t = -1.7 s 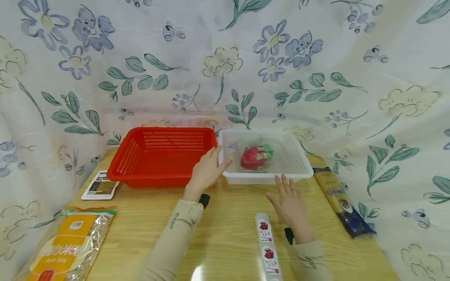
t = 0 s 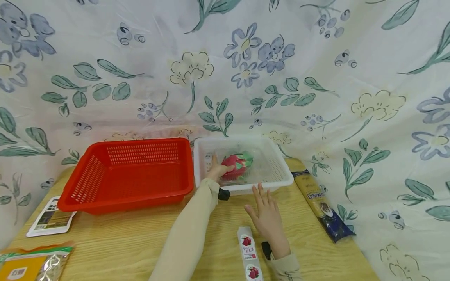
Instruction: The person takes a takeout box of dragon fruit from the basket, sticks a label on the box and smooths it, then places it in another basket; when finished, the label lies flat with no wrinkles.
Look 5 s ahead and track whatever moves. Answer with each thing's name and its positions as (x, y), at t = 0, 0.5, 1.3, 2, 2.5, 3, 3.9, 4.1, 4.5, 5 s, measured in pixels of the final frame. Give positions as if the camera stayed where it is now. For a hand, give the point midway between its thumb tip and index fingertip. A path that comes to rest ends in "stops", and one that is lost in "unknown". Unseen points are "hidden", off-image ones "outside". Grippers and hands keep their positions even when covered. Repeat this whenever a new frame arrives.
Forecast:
clear plastic takeout box of dragon fruit: (243, 163) (243, 163) (244, 159) (232, 165) (210, 195) (194, 237) (186, 250) stops
left hand: (219, 159) (218, 159) (217, 151) (199, 160) (168, 197) (145, 243) (141, 257) (142, 258) (140, 259) (137, 259)

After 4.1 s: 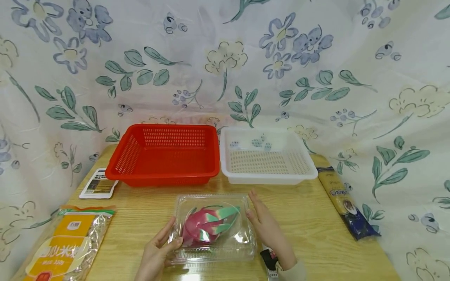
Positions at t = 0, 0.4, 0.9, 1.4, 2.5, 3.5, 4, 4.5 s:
white backing strip of labels: (272, 272) (272, 272) (272, 272) (272, 251) (265, 238) (236, 249) (234, 251) (234, 238)
dragon fruit label sticker: (268, 230) (268, 230) (268, 230) (267, 230) (269, 207) (237, 240) (245, 244) (227, 239)
left hand: (174, 228) (172, 229) (170, 229) (169, 230) (175, 230) (226, 237) (226, 240) (216, 240)
right hand: (245, 201) (240, 213) (244, 223) (274, 245) (263, 230) (230, 243) stops

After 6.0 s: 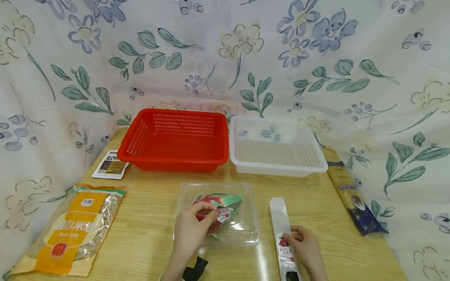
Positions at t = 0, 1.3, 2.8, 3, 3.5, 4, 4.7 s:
clear plastic takeout box of dragon fruit: (217, 212) (217, 212) (217, 212) (217, 212) (217, 216) (215, 217) (199, 186)
white backing strip of labels: (283, 239) (271, 238) stops
dragon fruit label sticker: (222, 215) (219, 209) (217, 208) (217, 208) (217, 210) (216, 210) (199, 177)
left hand: (213, 211) (212, 207) (205, 204) (201, 206) (189, 212) (183, 211) (173, 186)
right hand: (280, 232) (260, 218) (227, 204) (233, 206) (243, 211) (239, 211) (224, 182)

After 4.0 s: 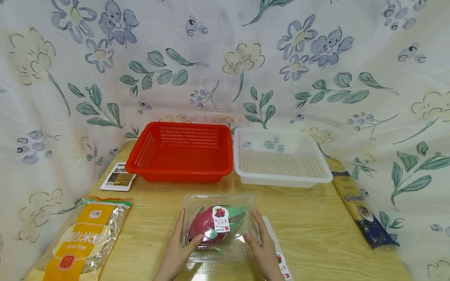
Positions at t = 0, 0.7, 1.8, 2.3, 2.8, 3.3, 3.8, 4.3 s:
clear plastic takeout box of dragon fruit: (220, 226) (204, 195) (185, 159) (186, 144) (196, 141) (196, 144) (194, 147) (192, 149)
dragon fruit label sticker: (221, 219) (204, 186) (184, 150) (185, 132) (196, 127) (196, 133) (194, 135) (191, 140)
left hand: (188, 220) (178, 196) (160, 176) (162, 150) (174, 139) (177, 141) (176, 142) (167, 152)
right hand: (244, 221) (229, 191) (210, 153) (210, 162) (207, 176) (200, 181) stops

